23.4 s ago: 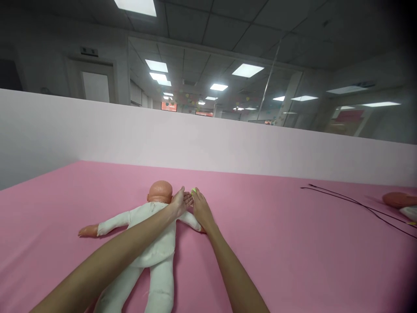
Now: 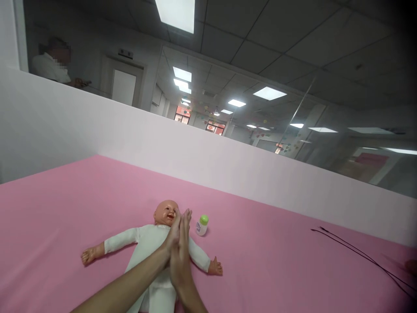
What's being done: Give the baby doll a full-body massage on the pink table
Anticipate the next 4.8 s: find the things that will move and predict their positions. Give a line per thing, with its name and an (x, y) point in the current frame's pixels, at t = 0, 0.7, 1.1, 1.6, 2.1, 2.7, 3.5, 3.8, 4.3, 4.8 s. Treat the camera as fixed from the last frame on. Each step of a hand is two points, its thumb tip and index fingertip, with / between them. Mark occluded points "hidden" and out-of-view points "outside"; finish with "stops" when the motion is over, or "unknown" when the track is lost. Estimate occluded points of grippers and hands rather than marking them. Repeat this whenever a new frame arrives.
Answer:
right hand: (181, 227)/(184, 211) (182, 204)/(182, 202) (175, 207)/(175, 203) (175, 207)/(176, 203) (176, 207)/(176, 203) (178, 208)/(176, 205) (167, 226)/(177, 210) (175, 220)/(177, 210) (177, 236)/(177, 236) (212, 281)/(209, 271)

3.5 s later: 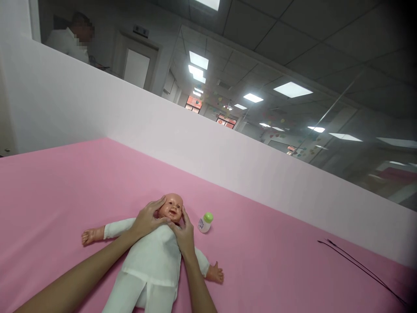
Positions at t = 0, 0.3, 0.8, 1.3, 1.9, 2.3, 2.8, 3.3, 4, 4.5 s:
left hand: (168, 215)/(166, 197) (164, 211)/(167, 198) (148, 224)/(151, 217) unknown
right hand: (170, 220)/(182, 205) (179, 215)/(182, 205) (180, 232)/(180, 231) (212, 284)/(209, 273) (201, 243)/(201, 236) (183, 249)/(182, 238) (185, 249)/(187, 236) (204, 238)/(211, 232) (192, 247)/(194, 233) (190, 252)/(190, 238)

